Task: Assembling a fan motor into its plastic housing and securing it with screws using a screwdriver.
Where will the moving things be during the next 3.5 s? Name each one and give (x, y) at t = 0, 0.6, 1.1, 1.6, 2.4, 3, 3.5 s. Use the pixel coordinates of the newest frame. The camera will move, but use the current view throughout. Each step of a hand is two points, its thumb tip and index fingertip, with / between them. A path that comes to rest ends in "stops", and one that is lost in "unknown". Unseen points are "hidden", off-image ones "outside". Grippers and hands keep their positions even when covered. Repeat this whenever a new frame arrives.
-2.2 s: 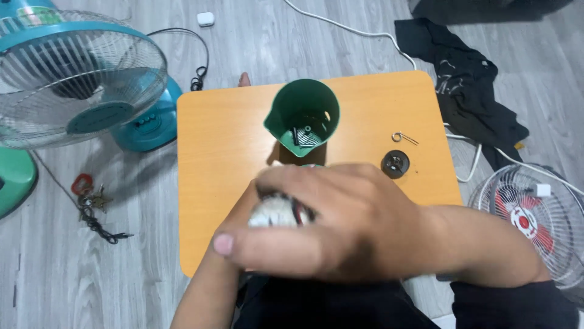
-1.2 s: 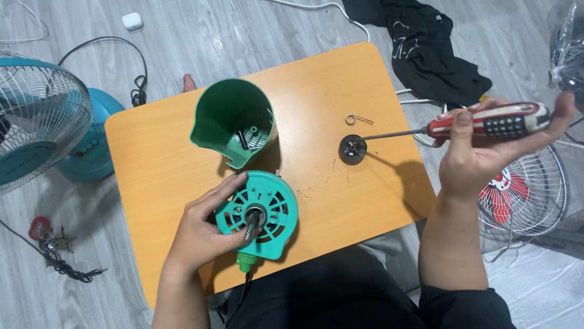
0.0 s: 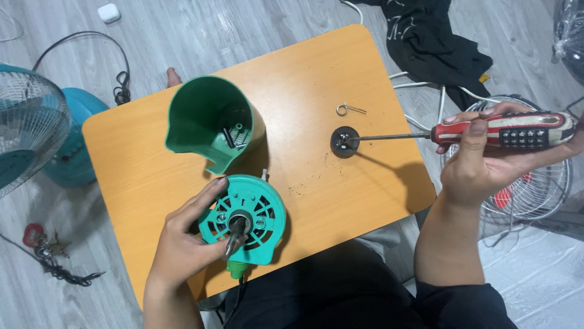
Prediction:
fan motor with teal cover: (242, 220) (246, 225) (242, 223) (228, 209) (212, 214) stops
flag-patterned screwdriver: (452, 133) (444, 124) (450, 129) (477, 150) (486, 182) (468, 130) (495, 145)
small screw: hidden hidden hidden (350, 141) (327, 180) hidden hidden
left hand: (236, 244)/(225, 186) (241, 250)/(236, 195) (245, 247)/(240, 198) (242, 236)/(241, 190) (322, 187)/(325, 163) (333, 138)/(333, 139) (326, 131)/(320, 134)
right hand: (485, 113)/(583, 124) (468, 105)/(567, 110) (484, 112)/(580, 124) (526, 140)/outside (578, 189)/(577, 167) (522, 114)/(576, 121) (525, 141)/(513, 142)

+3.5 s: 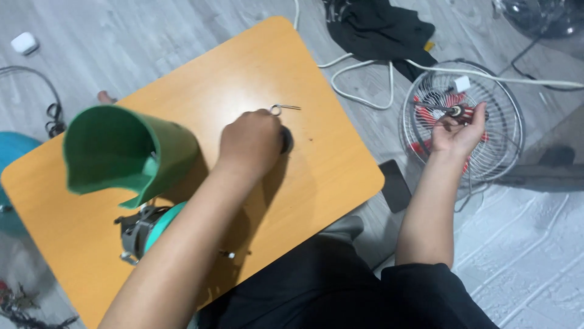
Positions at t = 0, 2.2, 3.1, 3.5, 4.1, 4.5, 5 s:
flag-patterned screwdriver: (456, 112) hidden (196, 289) (174, 265) (325, 219) (328, 235) (332, 229)
small screw: hidden hidden hidden hidden (169, 314) outside (163, 323)
right hand: (485, 104)/(474, 107) (413, 82)/(413, 81) (224, 292)/(212, 288) (208, 328)/(182, 202) (345, 214)/(394, 144) (374, 224)/(401, 183) (376, 216)/(409, 176)

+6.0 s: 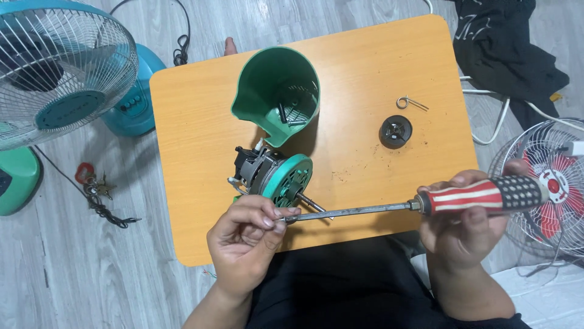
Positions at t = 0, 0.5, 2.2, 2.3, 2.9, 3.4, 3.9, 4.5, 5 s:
fan motor with teal cover: (272, 175) (272, 175) (183, 209) (179, 207) (195, 213) (189, 220) (181, 224) (184, 222) (177, 224)
flag-patterned screwdriver: (426, 203) (433, 189) (452, 257) (443, 270) (393, 270) (390, 285) (381, 263) (373, 245) (363, 241)
small screw: (282, 219) (302, 219) (264, 241) (245, 242) (225, 223) (248, 211) (248, 204) (238, 205) (229, 207)
left hand: (282, 229)/(267, 226) (297, 230)/(275, 198) (190, 256)/(160, 212) (183, 257)/(156, 219) (205, 321)/(162, 282) (201, 266)/(139, 224) (204, 264)/(133, 236) (214, 257)/(141, 241) (211, 258)/(135, 246)
right hand: (474, 207)/(518, 164) (484, 184)/(499, 150) (509, 237)/(509, 233) (515, 307)/(519, 253) (425, 302)/(459, 257) (441, 275)/(407, 262) (454, 264)/(447, 246) (431, 290)/(474, 264) (416, 280)/(460, 258)

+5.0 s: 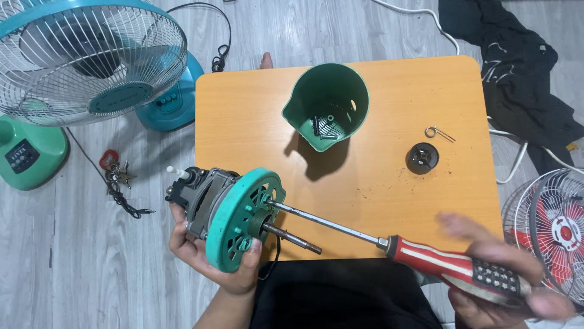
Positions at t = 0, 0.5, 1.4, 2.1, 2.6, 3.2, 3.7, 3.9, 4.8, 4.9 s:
fan motor with teal cover: (226, 209) (226, 211) (228, 211) (232, 206) (247, 200) (253, 203) (255, 199) (253, 194) (276, 208) (277, 213)
flag-patterned screwdriver: (400, 249) (398, 245) (382, 235) (379, 225) (384, 225) (380, 232) (370, 224) (366, 220) (410, 210) (412, 204)
left hand: (253, 246)/(187, 224) (256, 246)/(191, 228) (259, 241)/(195, 229) (262, 236)/(203, 225) (277, 231)/(222, 213) (283, 234)/(231, 214) (283, 231)/(237, 207) (278, 225)/(235, 199) (278, 245)/(270, 200) (277, 249)/(275, 203)
right hand: (449, 293)/(504, 271) (463, 294)/(497, 263) (420, 268)/(443, 234) (418, 259)/(441, 224) (434, 256)/(436, 233) (414, 266)/(409, 237) (409, 251)/(396, 231) (404, 244)/(392, 229) (436, 238)/(435, 214) (435, 234)/(438, 210)

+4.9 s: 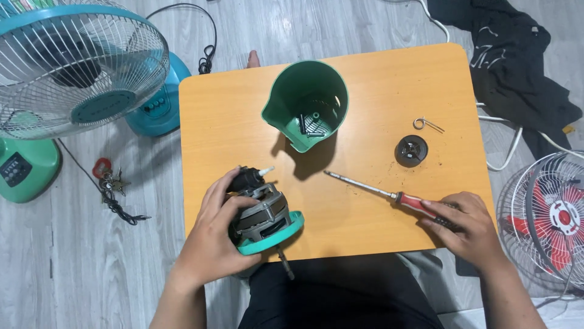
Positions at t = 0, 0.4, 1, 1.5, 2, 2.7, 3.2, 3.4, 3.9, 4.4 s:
fan motor with teal cover: (260, 216) (266, 213) (266, 209) (265, 209) (267, 207) (252, 210) (100, 259) (23, 284) (19, 278) (71, 219)
flag-patterned screwdriver: (401, 198) (394, 186) stops
green plastic motor housing: (307, 105) (307, 105) (307, 105) (307, 105) (307, 105) (307, 105) (307, 105) (307, 105) (305, 114) (302, 125)
left hand: (262, 252)/(256, 206) (258, 248)/(263, 193) (256, 245)/(254, 186) (255, 245)/(255, 189) (263, 239)/(249, 209) (254, 235)/(223, 205) unknown
right hand: (425, 227)/(426, 203) (413, 212)/(417, 186) (286, 242)/(280, 190) (285, 234)/(276, 186) (284, 233)/(278, 186) (268, 230)/(266, 177) (299, 197)/(326, 150) (336, 160)/(363, 69) (320, 155)/(327, 94) (316, 173)/(328, 97)

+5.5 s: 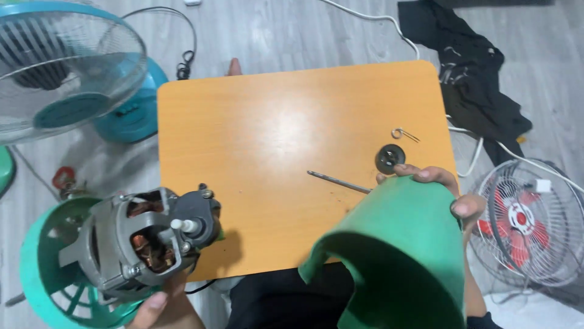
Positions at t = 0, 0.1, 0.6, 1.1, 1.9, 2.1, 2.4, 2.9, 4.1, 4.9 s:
fan motor with teal cover: (123, 247) (130, 238) (165, 218) (176, 212) (174, 185) (160, 188) (158, 181) (152, 179) (172, 183) (218, 193)
green plastic motor housing: (397, 251) (409, 242) (378, 147) (382, 150) (328, 108) (321, 107) (336, 121) stops
black pin: hidden hidden hidden (232, 234) (232, 234) (232, 234) (232, 234) (232, 234) hidden (439, 159)
left hand: (227, 296)/(200, 261) (228, 297)/(203, 264) outside/(158, 304) (195, 254)/(135, 208) (176, 219)/(174, 182) (159, 221)/(157, 184) (144, 213)/(153, 177) (136, 204)/(146, 170) (157, 213)/(167, 171) (211, 227)/(207, 196)
right hand: (424, 231)/(452, 215) (433, 234)/(462, 196) (400, 180)/(401, 123) (412, 180)/(401, 127) (347, 137)/(374, 87) (339, 139)/(350, 87) (278, 150)/(262, 126) (243, 135)/(239, 114) (289, 234)/(278, 224) (428, 161)/(427, 141)

